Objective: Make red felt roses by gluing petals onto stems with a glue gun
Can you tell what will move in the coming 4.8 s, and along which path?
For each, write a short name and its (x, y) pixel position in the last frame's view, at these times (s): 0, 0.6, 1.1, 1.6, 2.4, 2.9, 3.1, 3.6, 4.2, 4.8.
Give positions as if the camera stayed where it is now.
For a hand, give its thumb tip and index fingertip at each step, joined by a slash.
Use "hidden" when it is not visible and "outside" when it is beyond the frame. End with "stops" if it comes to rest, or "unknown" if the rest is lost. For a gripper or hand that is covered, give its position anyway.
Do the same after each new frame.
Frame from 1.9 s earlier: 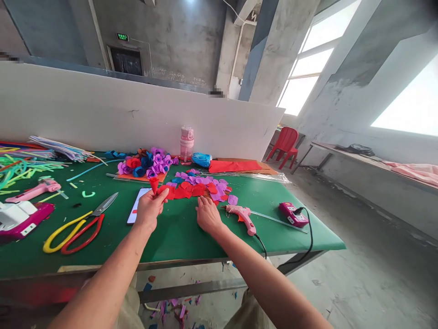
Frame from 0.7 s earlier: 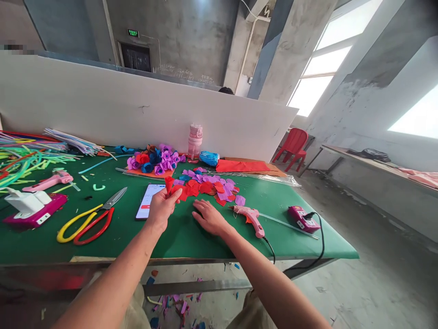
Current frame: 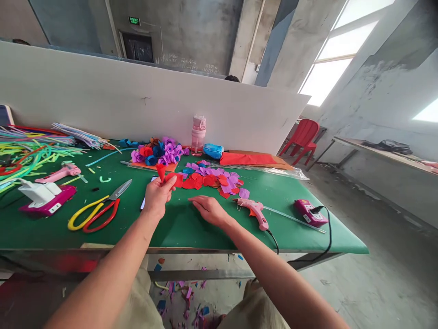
red felt rose on stem: (162, 172) (160, 172) (162, 173) (153, 170) (164, 171) (208, 197) (209, 197) (213, 198) (202, 191) (207, 193)
red felt petal: (179, 181) (177, 181) (179, 182) (172, 178) (180, 181) (213, 209) (214, 211) (217, 213) (213, 211) (212, 213)
red felt petal: hidden (194, 217) (191, 215) (194, 181) hidden hidden hidden hidden hidden hidden
left hand: (178, 179)/(174, 183) (176, 178)/(172, 182) (178, 179)/(173, 184) (171, 176)/(166, 182) (180, 181)/(175, 185) (215, 206)/(209, 209) (220, 210)/(213, 212) (223, 212)/(217, 214) (214, 205)/(209, 206) (213, 206)/(208, 208)
right hand: (193, 205)/(187, 203) (197, 259)/(184, 234) (196, 209)/(194, 208) (198, 186)/(192, 179) (196, 224)/(189, 217) (205, 247)/(205, 228) (213, 290)/(204, 291) (232, 220)/(232, 210) (222, 214)/(221, 211) (257, 214)/(264, 221)

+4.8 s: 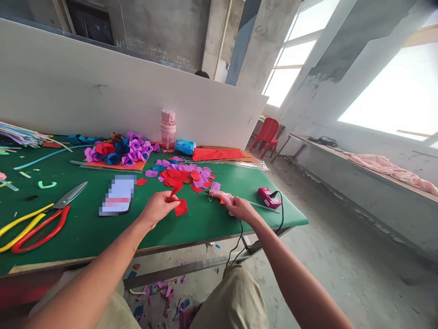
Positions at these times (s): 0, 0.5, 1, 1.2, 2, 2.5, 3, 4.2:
pink glue gun: (224, 198) (220, 206) (206, 207) (200, 209) (193, 212) stops
red felt petal: (181, 208) (179, 213) stops
left hand: (182, 202)/(178, 204) (180, 208)/(176, 208) (176, 209)/(175, 211) stops
right hand: (226, 205)/(231, 210) (222, 211)/(213, 213) (204, 211)/(205, 220) (201, 215)/(201, 222) (195, 220)/(194, 221) (194, 219)/(191, 218) (193, 219)/(192, 221) (195, 219)/(194, 223)

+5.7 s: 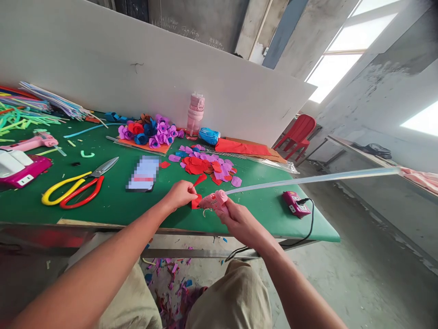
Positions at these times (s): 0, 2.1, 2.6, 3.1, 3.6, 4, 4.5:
red felt rose on stem: (201, 180) (200, 181) (199, 175) (185, 174) (184, 179) (186, 166) (188, 167)
pink glue gun: (216, 202) (230, 195) (250, 198) (242, 195) (245, 198) stops
red felt petal: (196, 202) (198, 202) (204, 195) (190, 195) (181, 203) (203, 177) (202, 172)
left hand: (196, 198)/(195, 199) (197, 197)/(194, 199) (204, 191)/(197, 189) (191, 189)/(186, 191) (181, 196)/(180, 195) (178, 181)/(181, 179) (186, 186)/(184, 186)
right hand: (219, 209)/(215, 210) (232, 201)/(233, 210) (255, 200)/(247, 205) (242, 191)/(245, 197) (188, 199)/(187, 204) (209, 179)/(206, 183) (210, 176)/(204, 178)

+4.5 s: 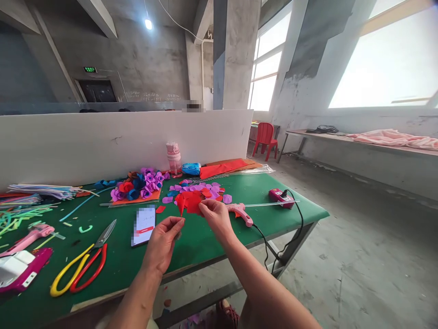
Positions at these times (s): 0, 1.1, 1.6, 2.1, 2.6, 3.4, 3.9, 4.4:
red felt rose on stem: (181, 205) (193, 207) (193, 208) (194, 209) (194, 209) (194, 210) stops
left hand: (184, 221)/(183, 222) (191, 222)/(191, 224) (194, 224)/(194, 225) (195, 224)/(194, 226) (195, 225)/(195, 226) (196, 225)/(195, 226) (197, 225)/(195, 226) (190, 222)/(191, 220)
right hand: (200, 205)/(197, 209) (203, 204)/(200, 209) (202, 208)/(199, 213) (201, 208)/(199, 214) (201, 208)/(198, 214) (200, 212)/(197, 213) (192, 224)/(193, 216) (196, 224)/(196, 219)

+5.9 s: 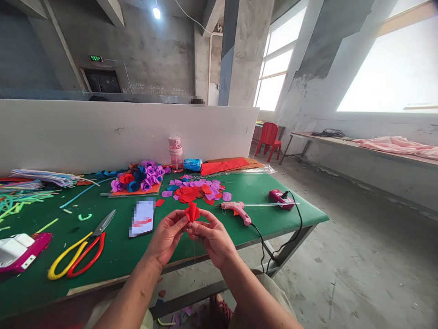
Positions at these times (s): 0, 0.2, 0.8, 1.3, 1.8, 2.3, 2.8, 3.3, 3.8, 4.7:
red felt rose on stem: (192, 213) (192, 214) (191, 215) (189, 221) (195, 213) (196, 214) (195, 215) (192, 214) stops
left hand: (189, 217)/(191, 215) (189, 217)/(191, 209) (181, 210)/(189, 216) (185, 213)/(184, 218) (194, 219)/(194, 220) (195, 220)/(195, 222) (196, 221)/(197, 221) (195, 223)/(196, 224) (195, 221)/(193, 220) (198, 223)/(196, 223)
right hand: (194, 224)/(194, 212) (194, 225)/(194, 212) (195, 226)/(194, 213) (193, 234)/(192, 219) (198, 225)/(198, 213) (198, 227)/(198, 214) (197, 227)/(199, 214) (195, 226)/(197, 216) (199, 222)/(194, 218) (197, 221)/(197, 223)

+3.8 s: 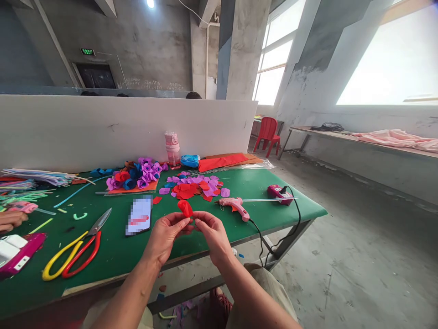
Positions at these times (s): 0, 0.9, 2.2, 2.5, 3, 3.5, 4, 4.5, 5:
right hand: (195, 219)/(191, 215) (193, 219)/(193, 220) (188, 234)/(184, 222) (198, 219)/(196, 214) (197, 219)/(191, 214) (193, 224)/(191, 229) (192, 227)/(191, 233) (245, 210)/(244, 212) unknown

